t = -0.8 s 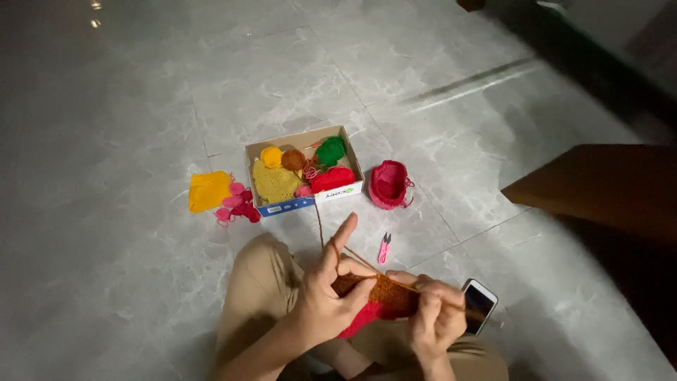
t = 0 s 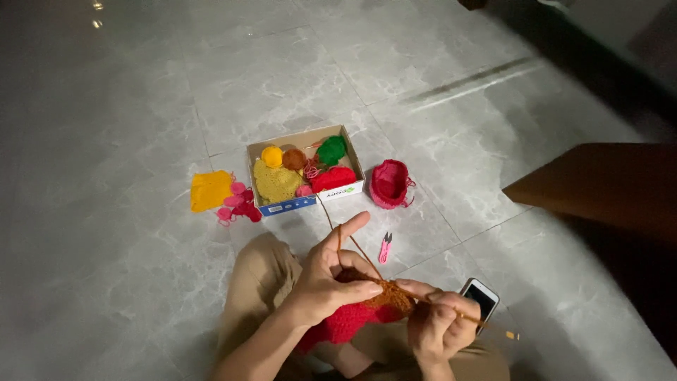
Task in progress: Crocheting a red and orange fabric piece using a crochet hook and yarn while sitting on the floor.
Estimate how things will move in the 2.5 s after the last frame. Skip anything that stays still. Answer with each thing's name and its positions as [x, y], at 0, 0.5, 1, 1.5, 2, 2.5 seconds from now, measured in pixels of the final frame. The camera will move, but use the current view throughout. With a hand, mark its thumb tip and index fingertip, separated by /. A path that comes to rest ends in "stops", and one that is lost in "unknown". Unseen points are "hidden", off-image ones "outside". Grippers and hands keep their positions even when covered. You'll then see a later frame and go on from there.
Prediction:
red and orange crocheted piece: [354, 313] [371, 324] [365, 323] [368, 304] [373, 313] [362, 314]
gold crochet hook: [446, 311] [429, 301] [415, 303] [448, 292] [418, 294] [420, 303]
left hand: [374, 293]/[368, 217] [393, 295]/[376, 224] [385, 292]/[367, 216] [373, 281]/[375, 223] [389, 285]/[361, 217] [376, 289]/[375, 221]
right hand: [445, 310]/[441, 303] [408, 289]/[407, 285] [401, 293]/[398, 280] [446, 288]/[437, 289] [395, 283]/[397, 275] [411, 303]/[409, 292]

